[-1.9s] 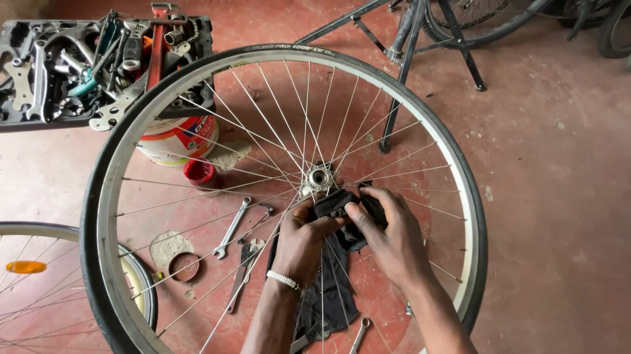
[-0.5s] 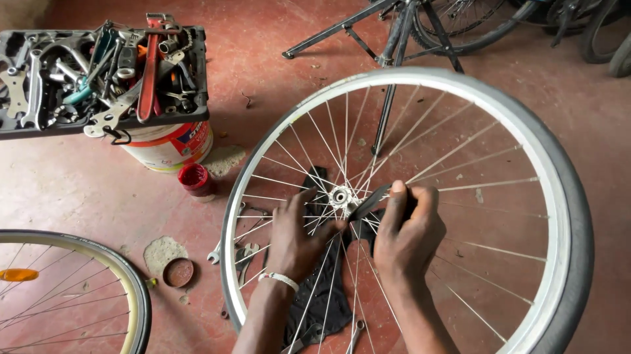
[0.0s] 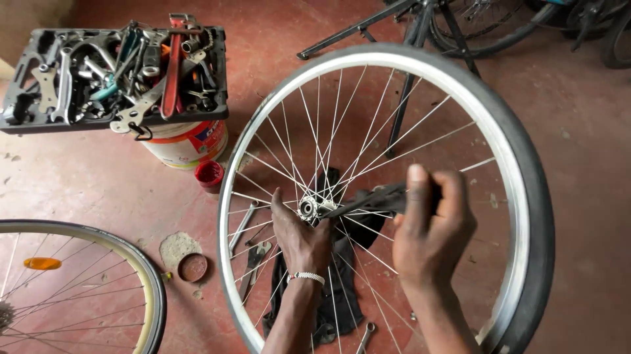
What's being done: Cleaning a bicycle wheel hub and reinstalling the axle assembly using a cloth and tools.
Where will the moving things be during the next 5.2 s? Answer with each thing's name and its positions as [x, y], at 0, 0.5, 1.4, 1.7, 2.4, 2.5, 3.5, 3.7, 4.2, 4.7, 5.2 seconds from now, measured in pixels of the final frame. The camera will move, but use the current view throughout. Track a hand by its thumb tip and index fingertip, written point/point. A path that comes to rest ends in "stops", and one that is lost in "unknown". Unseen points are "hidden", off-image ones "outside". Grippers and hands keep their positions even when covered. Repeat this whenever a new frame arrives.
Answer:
silver-rimmed bicycle wheel with black tire: [317, 207] [283, 212] [322, 196] [353, 204] [355, 208] [351, 210] [314, 198] [322, 198] [330, 202] stops
black cleaning rag: [383, 202] [372, 201] [359, 200] [385, 200] [415, 235] [411, 228] [417, 217] [423, 231] [412, 235] [423, 232] [407, 239]
left hand: [323, 224]/[282, 186] [299, 213]/[264, 193] [313, 186]/[331, 192] [245, 187]/[255, 177] [344, 204]/[342, 193] [340, 208]/[337, 203] [307, 202]/[305, 188] [320, 204]/[319, 189] [324, 222]/[332, 193] [337, 222]/[341, 195] [326, 200]/[339, 192]

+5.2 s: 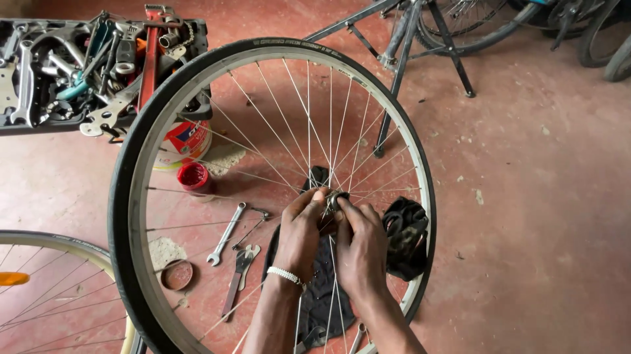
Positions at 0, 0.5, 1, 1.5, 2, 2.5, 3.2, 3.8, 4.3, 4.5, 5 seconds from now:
silver-rimmed bicycle wheel with black tire: [325, 202] [323, 209] [327, 201] [325, 201] [326, 204] [324, 206] [324, 204] [321, 203] [316, 197] [312, 197] [320, 208]
black cleaning rag: [402, 236] [416, 249] [433, 227] [433, 235] [433, 244] [421, 240] [420, 243] [412, 231] [399, 212] [395, 206] [413, 239]
left hand: [319, 199]/[332, 190] [308, 188]/[322, 195] [304, 184]/[319, 191] [312, 187]/[321, 190] [323, 190]/[328, 191] [322, 193]/[323, 191] [320, 190]/[323, 192] [318, 188]/[318, 189] [309, 187]/[316, 189] [305, 187]/[314, 189] [304, 179]/[325, 190]
right hand: [340, 218]/[340, 201] [352, 220]/[343, 214] [367, 191]/[360, 190] [350, 194]/[352, 185] [345, 205]/[346, 195] [348, 205]/[352, 201] [342, 204]/[343, 204] [329, 216]/[333, 203] [326, 222]/[327, 194] [328, 218]/[329, 190] [332, 208]/[337, 201]

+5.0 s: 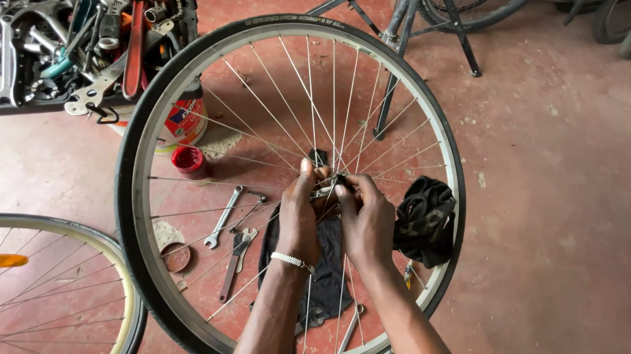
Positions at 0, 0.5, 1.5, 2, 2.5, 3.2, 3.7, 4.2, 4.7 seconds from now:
silver-rimmed bicycle wheel with black tire: [324, 189] [327, 183] [325, 186] [319, 192] [330, 194] [358, 172] [347, 116] [336, 122] outside
black cleaning rag: [422, 221] [422, 213] [495, 194] [523, 173] [505, 192] [624, 141] outside [508, 304] outside
left hand: [308, 159]/[330, 171] [314, 166]/[328, 171] [314, 169]/[311, 173] [297, 163]/[306, 178] [326, 190]/[305, 182] [375, 186]/[319, 127] [367, 102]/[302, 115] [333, 32]/[273, 123] unknown
right hand: [338, 190]/[343, 182] [335, 199]/[350, 183] [498, 201]/[521, 198] [515, 166]/[526, 160] [495, 175]/[509, 152] [613, 114]/outside outside [517, 301]/[532, 287] outside

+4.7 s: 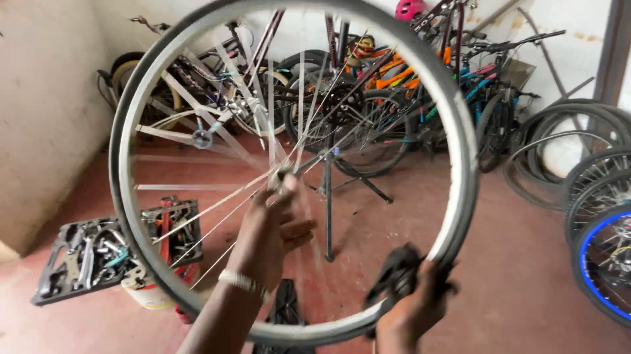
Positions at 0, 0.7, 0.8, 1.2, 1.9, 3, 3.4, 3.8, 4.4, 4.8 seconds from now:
silver-rimmed bicycle wheel with black tire: [284, 178] [280, 206] [267, 207] [255, 217] [298, 200] [308, 206] [276, 214] [262, 226] [255, 209] [252, 245]
black cleaning rag: [401, 275] [425, 214] [408, 219] [367, 308] [450, 283] [459, 195] [417, 243] [380, 312] outside [543, 341]
left hand: [279, 191]/[284, 191] [305, 218]/[270, 200] [297, 215]/[259, 201] [282, 210]/[245, 226] [279, 204]/[293, 207] [322, 220]/[288, 199] [294, 217]/[263, 211] [296, 209]/[248, 223] [257, 171]/[242, 208] [291, 238]/[245, 254]
right hand: [429, 272]/[428, 273] [419, 189]/[429, 192] [408, 200]/[415, 208] [371, 298]/[381, 294] [454, 275]/[459, 275] [445, 165]/[465, 169] [429, 217]/[428, 224] [395, 297]/[396, 301] outside/[443, 353] outside/[553, 304]

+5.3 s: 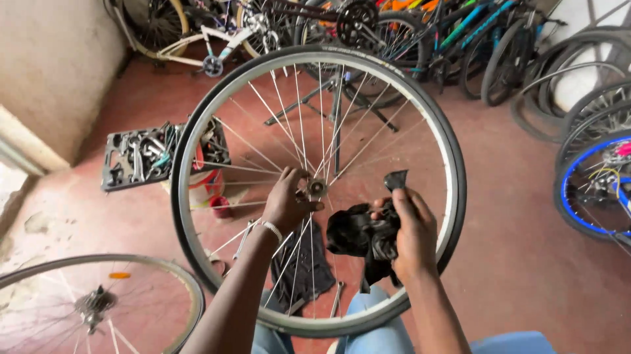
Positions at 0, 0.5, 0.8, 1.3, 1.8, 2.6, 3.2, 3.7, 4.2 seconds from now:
silver-rimmed bicycle wheel with black tire: [315, 187] [310, 187] [314, 188] [312, 201] [314, 198] [321, 199] [322, 196] [322, 200] [325, 193]
black cleaning rag: [367, 234] [367, 254] [370, 270] [370, 294] [369, 292] [374, 308] [346, 318] [370, 314] [375, 300]
left hand: [322, 208]/[311, 180] [312, 206]/[306, 179] [314, 210]/[308, 181] [305, 221]/[306, 197] [306, 221]/[297, 189] [311, 207]/[290, 195] [313, 204]/[287, 192] [309, 204]/[287, 193] [312, 204]/[293, 189]
right hand: [405, 192]/[390, 188] [317, 209]/[312, 196] [317, 206]/[313, 196] [316, 226]/[314, 204] [316, 235]/[317, 209] [311, 229]/[320, 215] [328, 236]/[321, 214] [309, 256]/[321, 219] [312, 240]/[329, 205]

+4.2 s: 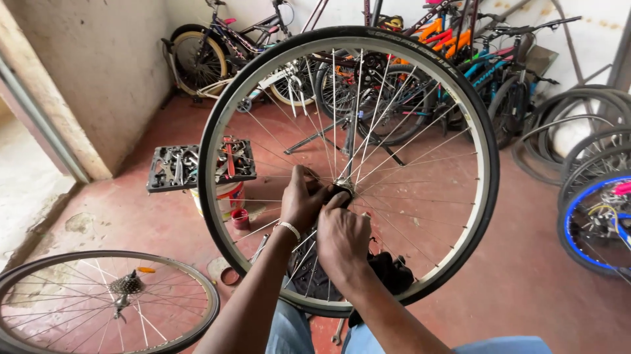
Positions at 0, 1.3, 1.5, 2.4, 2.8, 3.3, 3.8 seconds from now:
black cleaning rag: [386, 271] [385, 274] [369, 276] [354, 275] [359, 280] [355, 262] [356, 265]
left hand: [333, 191]/[318, 179] [332, 187]/[315, 176] [332, 188]/[315, 177] [329, 190]/[311, 180] [329, 189]/[313, 179] [327, 188]/[311, 178] [326, 185]/[310, 168]
right hand: [333, 221]/[348, 192] [341, 205]/[344, 197] [337, 207]/[342, 198] [337, 207]/[342, 194] [338, 215]/[342, 204] [369, 200]/[373, 203] [353, 190]/[356, 188]

